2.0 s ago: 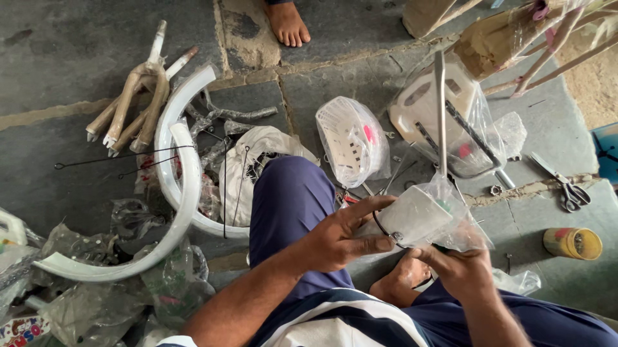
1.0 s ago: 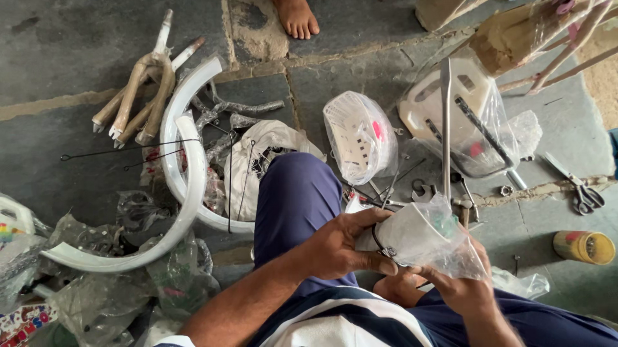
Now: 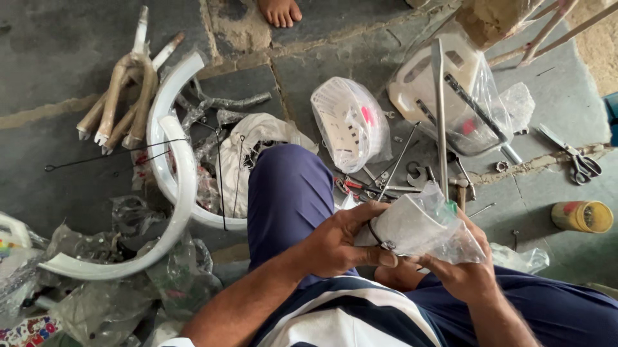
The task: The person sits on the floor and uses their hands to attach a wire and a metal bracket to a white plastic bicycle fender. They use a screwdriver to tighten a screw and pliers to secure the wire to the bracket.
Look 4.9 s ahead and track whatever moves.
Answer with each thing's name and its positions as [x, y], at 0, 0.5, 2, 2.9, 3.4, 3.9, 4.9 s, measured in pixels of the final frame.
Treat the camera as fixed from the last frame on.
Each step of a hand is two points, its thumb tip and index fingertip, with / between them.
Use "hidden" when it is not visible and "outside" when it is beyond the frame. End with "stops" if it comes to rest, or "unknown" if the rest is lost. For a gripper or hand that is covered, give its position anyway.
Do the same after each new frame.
white plastic bicycle fender with wire stay: [408, 227] [407, 234] [332, 137] [338, 145] [335, 145] stops
long green-handled screwdriver: [442, 159] [456, 159] [405, 243] [400, 250] [413, 246] [409, 252] [405, 255]
left hand: [391, 262]/[405, 216] [381, 267]/[401, 223] [352, 157]/[336, 147] [354, 160]/[340, 151] [355, 160]/[339, 147] [359, 163]/[345, 149] [353, 165]/[342, 149]
right hand: [417, 253]/[425, 224] [415, 258]/[426, 236] [428, 292]/[430, 271] [424, 299]/[428, 273] [437, 292]/[446, 265] [443, 293]/[450, 264] [430, 300]/[438, 279]

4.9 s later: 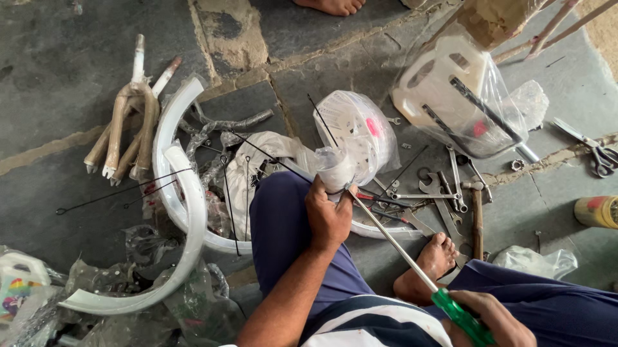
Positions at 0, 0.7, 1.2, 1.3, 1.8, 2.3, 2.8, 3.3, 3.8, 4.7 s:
right hand: [448, 317]/[454, 295] [455, 314]/[462, 287] [458, 325]/[468, 291] [456, 319]/[456, 299] [456, 312]/[456, 296] [447, 314]/[446, 293] [446, 316]/[452, 283] [443, 311]/[447, 286] [450, 321]/[452, 292] [449, 313]/[449, 287]

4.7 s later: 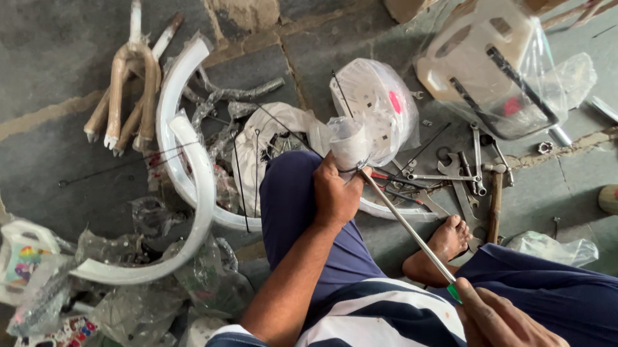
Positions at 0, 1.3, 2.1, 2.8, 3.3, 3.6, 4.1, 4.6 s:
white plastic bicycle fender with wire stay: [349, 147] [437, 152] [433, 154] [422, 150] [477, 208] [484, 150] [435, 162] [406, 152]
long green-handled screwdriver: [431, 255] [417, 192] [417, 192] [417, 192] [417, 192] [417, 192] hidden hidden
left hand: [368, 168]/[355, 148] [437, 178]/[404, 125] outside [561, 290]/[568, 280] [443, 213]/[499, 172] [440, 203]/[431, 169] [425, 201]/[404, 157] [414, 189]/[389, 167]
right hand: [460, 304]/[463, 278] [477, 206]/[515, 184] [474, 201]/[504, 181] [461, 196]/[485, 176] [476, 216]/[476, 187] [502, 207]/[546, 186] [416, 197]/[412, 180] [428, 189]/[431, 166]

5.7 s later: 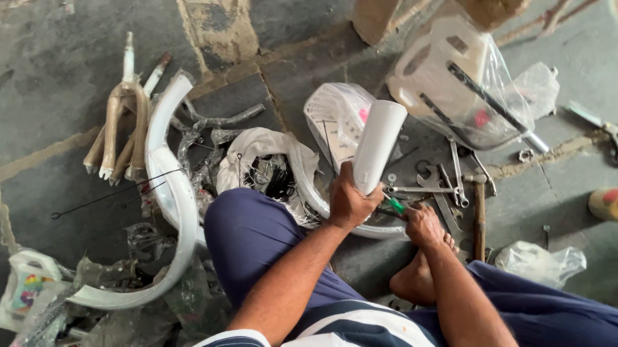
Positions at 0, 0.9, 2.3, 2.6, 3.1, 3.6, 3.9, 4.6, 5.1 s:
white plastic bicycle fender with wire stay: [376, 150] [400, 162] [401, 154] [397, 150] [384, 145] [381, 146] [386, 149] [392, 149] [409, 146]
long green-handled screwdriver: [391, 200] [514, 133] [527, 146] [518, 149] [502, 164] [494, 162] [501, 153] [433, 152] [473, 206]
left hand: [380, 181]/[362, 166] [388, 193]/[375, 172] [392, 187]/[377, 167] [390, 186]/[373, 167] [383, 183]/[362, 166] [381, 182]/[361, 167] [383, 184]/[364, 166] [387, 185]/[369, 169] [396, 198]/[387, 170]
right hand: [410, 215]/[402, 208] outside outside/[611, 120] outside/[609, 132] outside/[607, 158] outside/[591, 161] outside/[597, 135] [524, 115]/[465, 127] [611, 287]/[583, 250]

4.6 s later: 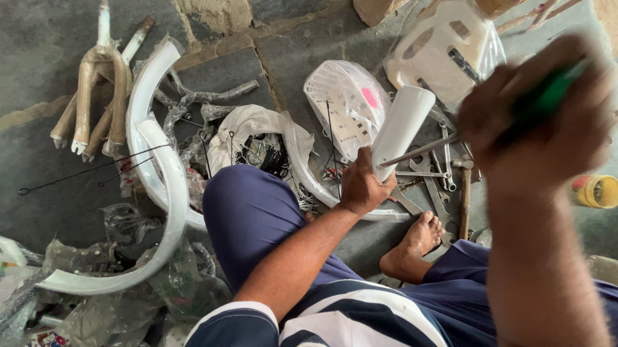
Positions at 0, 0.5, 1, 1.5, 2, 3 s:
white plastic bicycle fender with wire stay: [400, 133] [417, 131] [332, 96] [343, 104] [341, 106] [341, 83]
long green-handled screwdriver: [464, 134] [485, 188] [444, 186] [428, 201] [420, 186] [420, 186]
left hand: [393, 169]/[376, 153] [404, 182]/[393, 154] [347, 133]/[340, 104] [347, 110]/[349, 101] [341, 102]/[336, 90] [334, 84]/[343, 91]
right hand: [591, 95]/[515, 108] outside/[603, 226] [446, 159]/[440, 153] [401, 191]/[398, 183] outside [451, 219]/[460, 211]

